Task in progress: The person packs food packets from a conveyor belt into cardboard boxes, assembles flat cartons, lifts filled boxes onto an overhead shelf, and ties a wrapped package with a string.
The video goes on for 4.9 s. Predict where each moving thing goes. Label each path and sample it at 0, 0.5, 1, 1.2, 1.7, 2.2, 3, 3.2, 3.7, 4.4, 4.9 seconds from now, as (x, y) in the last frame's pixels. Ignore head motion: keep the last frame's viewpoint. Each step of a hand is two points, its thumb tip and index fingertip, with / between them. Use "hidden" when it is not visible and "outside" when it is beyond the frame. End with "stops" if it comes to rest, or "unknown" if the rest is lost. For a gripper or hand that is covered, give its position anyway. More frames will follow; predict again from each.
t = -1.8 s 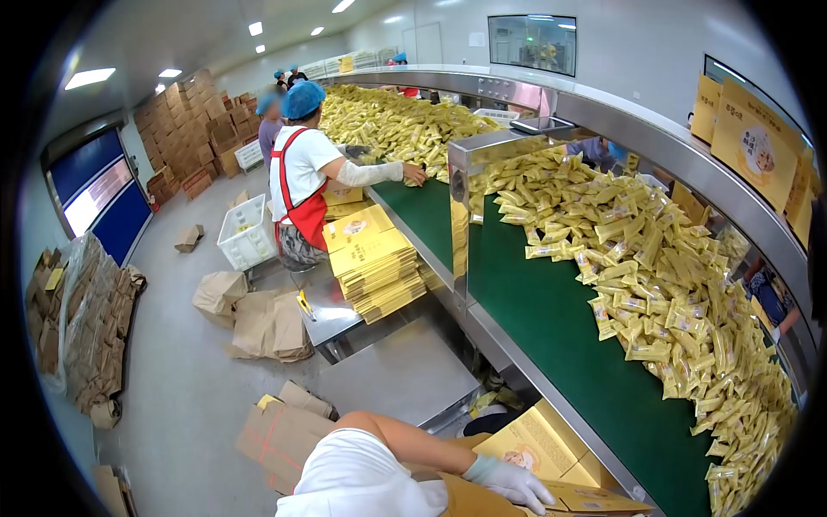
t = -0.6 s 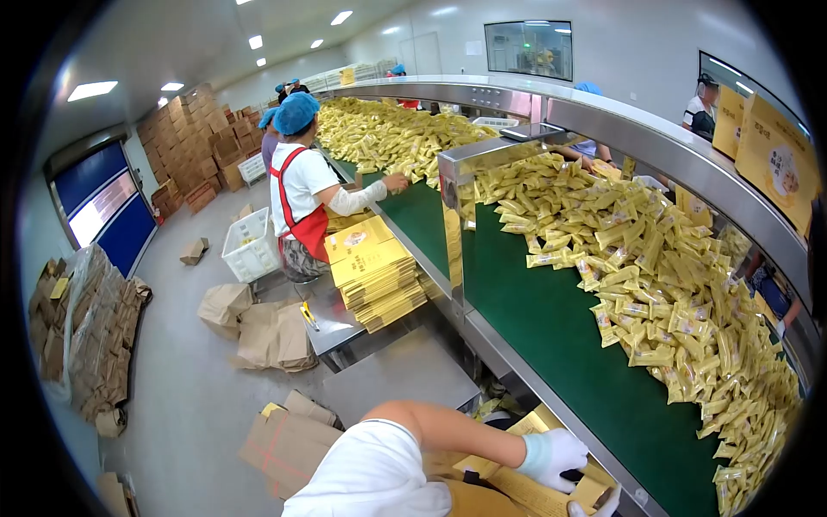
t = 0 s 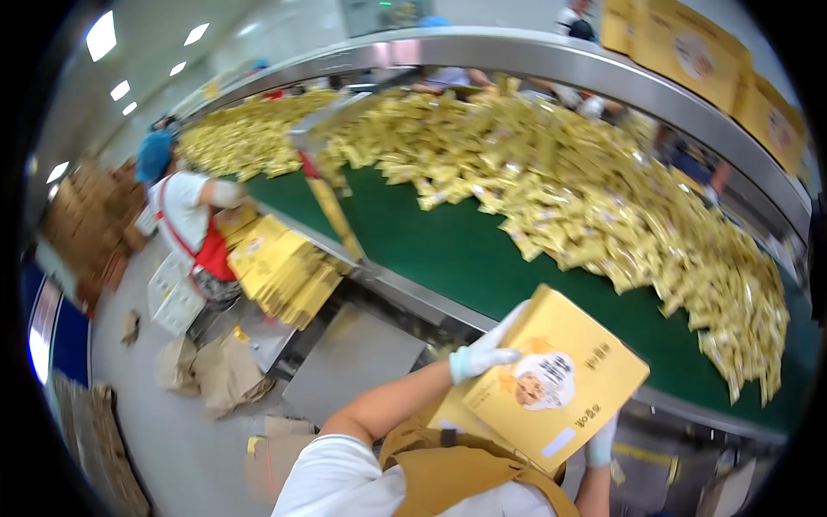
yellow cardboard carton: (556, 377) (540, 404) (524, 396) (522, 395) (505, 385) stops
bunch of yellow food packets: hidden hidden hidden hidden hidden hidden hidden hidden (543, 310) (533, 222) (538, 264)
bunch of yellow food packets: hidden hidden hidden hidden hidden hidden hidden hidden (601, 307) (551, 269) (571, 308)
left hand: (521, 364)/(531, 311) (496, 384)/(500, 382) (490, 378)/(493, 371) (486, 377)/(488, 354) (590, 227)/(577, 204) (574, 275)/(573, 250) (530, 297)/(533, 273) (522, 302)/(528, 274) (534, 312)/(552, 313) (540, 241)/(527, 228) (534, 270)/(540, 260)
right hand: (608, 402)/(608, 386) (570, 423)/(604, 384) (560, 411)/(591, 390) (557, 407)/(572, 393) (626, 239)/(635, 244) (598, 271)/(606, 269) (563, 330)/(554, 313) (564, 339)/(555, 321) (598, 324)/(610, 311) (550, 288)/(564, 282) (583, 320)/(585, 309)

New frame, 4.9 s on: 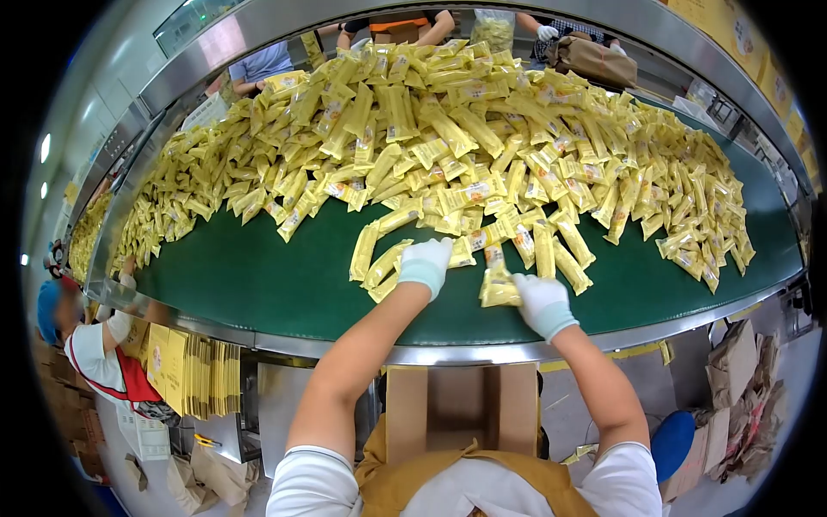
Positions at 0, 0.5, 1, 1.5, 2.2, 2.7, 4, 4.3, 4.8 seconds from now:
bunch of yellow food packets: (439, 255) (443, 302) (410, 272) (427, 299) (359, 307) (446, 396) (421, 385) stops
bunch of yellow food packets: (501, 291) (521, 308) (469, 252) (489, 306) (506, 329) (420, 432) stops
left hand: (436, 266)/(440, 248) (446, 332)/(438, 276) (426, 295)/(400, 270) (433, 333)/(417, 273) (357, 318)/(364, 287) (454, 436)/(455, 376) (417, 256)/(402, 215) (410, 313)/(413, 267) (374, 340)/(375, 305)
right hand: (521, 299)/(519, 286) (523, 339)/(539, 287) (472, 278)/(485, 242) (488, 337)/(493, 296) (486, 392)/(489, 324) (433, 456)/(421, 425) (490, 247)/(514, 225) (463, 291)/(481, 262) (473, 325)/(466, 302)

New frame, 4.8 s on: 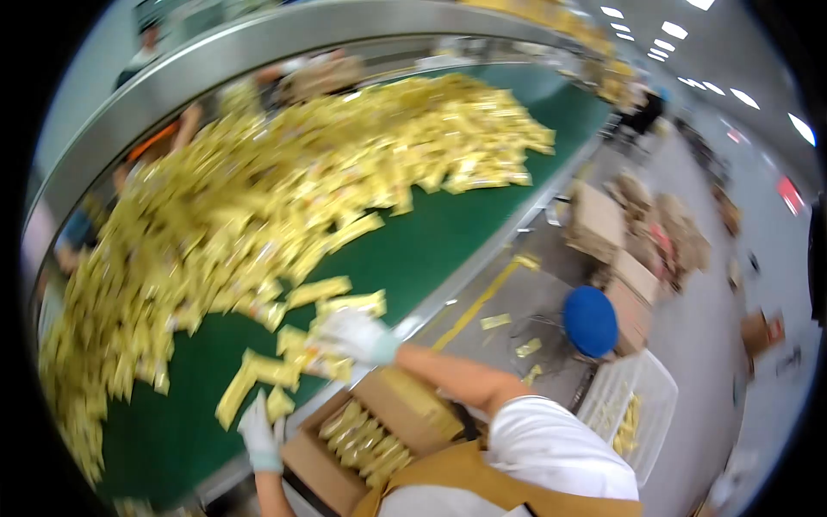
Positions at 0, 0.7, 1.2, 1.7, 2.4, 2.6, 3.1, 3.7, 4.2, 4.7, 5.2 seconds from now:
bunch of yellow food packets: (278, 405) (249, 386) (294, 371) (253, 388) (317, 382) (267, 380) (287, 386) (231, 406) (264, 453) (339, 441) (337, 445)
bunch of yellow food packets: hidden (343, 305) (313, 340) (341, 318) (336, 299) (320, 300) (323, 330) (348, 337) (362, 482) (375, 483) (377, 476)
left hand: (281, 421)/(259, 393) (249, 409)/(230, 391) (274, 379)/(275, 367) (265, 413)/(223, 372) (288, 408)/(302, 373) (257, 411)/(252, 374) (285, 421)/(263, 379) (228, 410)/(213, 396) (213, 487)/(236, 441) (336, 457)/(314, 428) (256, 456)/(262, 445)
right hand: (335, 353)/(316, 340) (353, 323)/(344, 300) (320, 357)/(315, 333) (345, 346)/(334, 299) (327, 330)/(327, 282) (318, 330)/(314, 287) (331, 359)/(308, 322) (318, 339)/(308, 347) (373, 499)/(325, 478) (381, 500)/(356, 479) (276, 362)/(276, 351)

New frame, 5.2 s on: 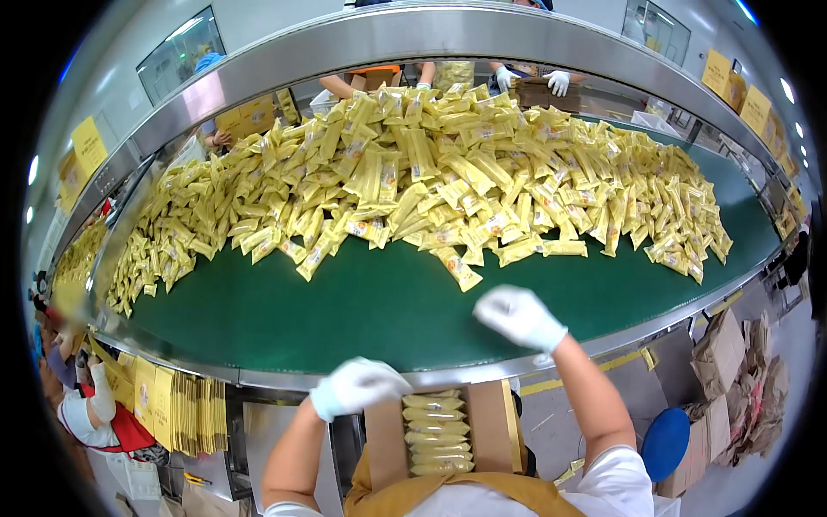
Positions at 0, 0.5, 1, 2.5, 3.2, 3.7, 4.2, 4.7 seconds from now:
bunch of yellow food packets: hidden (445, 251) (463, 335) (475, 332) (518, 257) (508, 300) (497, 325) (427, 381)
left hand: (394, 388)/(403, 382) (335, 352)/(316, 337) (330, 349)/(315, 337) (318, 350)/(310, 339) (313, 350)/(308, 339) (311, 350)/(306, 340) stops
right hand: (478, 321)/(478, 312) (443, 265)/(456, 236) (476, 344)/(479, 318) (482, 354)/(491, 315) (515, 278)/(523, 242) (513, 330)/(518, 291) (496, 349)/(509, 298) (435, 364)/(409, 348)

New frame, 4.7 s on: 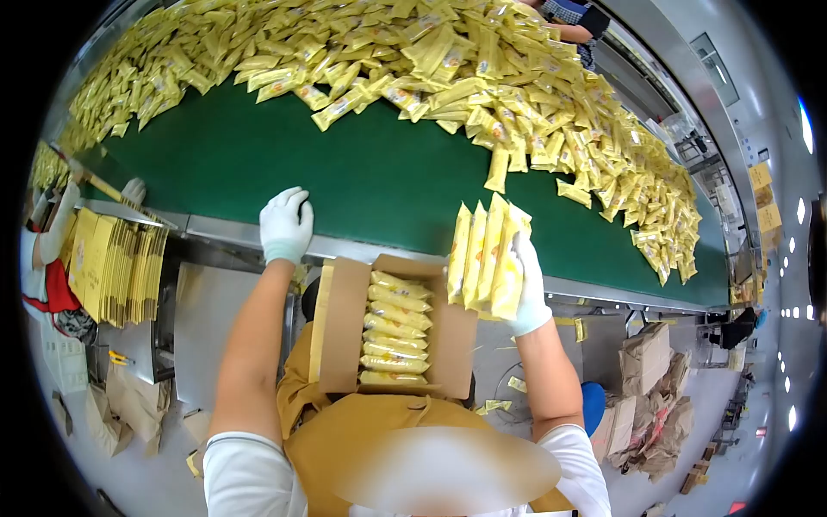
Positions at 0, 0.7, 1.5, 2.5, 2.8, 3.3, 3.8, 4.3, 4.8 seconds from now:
yellow cardboard carton: (397, 330) (397, 330) (391, 307) outside outside hidden hidden hidden hidden
bunch of yellow food packets: (487, 258) (373, 357) hidden hidden hidden hidden hidden hidden hidden
left hand: (306, 203)/(304, 194) (300, 203)/(299, 195) (335, 322)/(334, 299) unknown
right hand: (513, 240)/(470, 220) (388, 375)/(381, 320) (466, 299)/(466, 293) outside (538, 2)/outside (508, 91)/(521, 90) (422, 117)/(441, 106) (400, 212)/(416, 173) (429, 296)/(449, 290)

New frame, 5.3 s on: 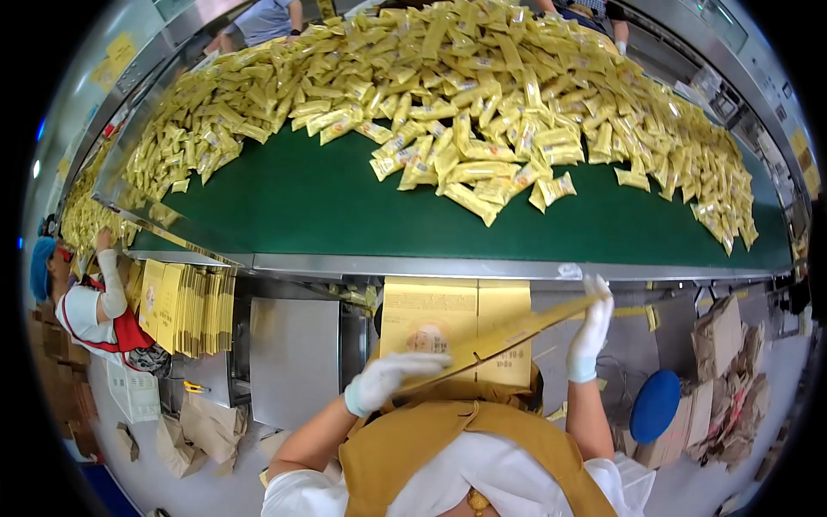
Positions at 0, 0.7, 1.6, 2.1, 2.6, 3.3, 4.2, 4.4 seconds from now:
yellow cardboard carton: (491, 346) (494, 337) (454, 335) (451, 322) (475, 340) (436, 333) (428, 323) (428, 323)
left hand: (399, 370)/(439, 369) (427, 410)/(448, 398) (451, 327)/(457, 286) (442, 367)/(454, 289) (411, 331)/(436, 323) (382, 322)/(386, 327) (446, 189)/(448, 166) (406, 213)/(409, 188)
right hand: (598, 304)/(594, 282) (547, 301)/(556, 283) (488, 361)/(517, 287) (549, 293)/(532, 287) (530, 342)/(556, 289) (489, 322)/(511, 287) (481, 170)/(499, 157) (467, 214)/(485, 188)

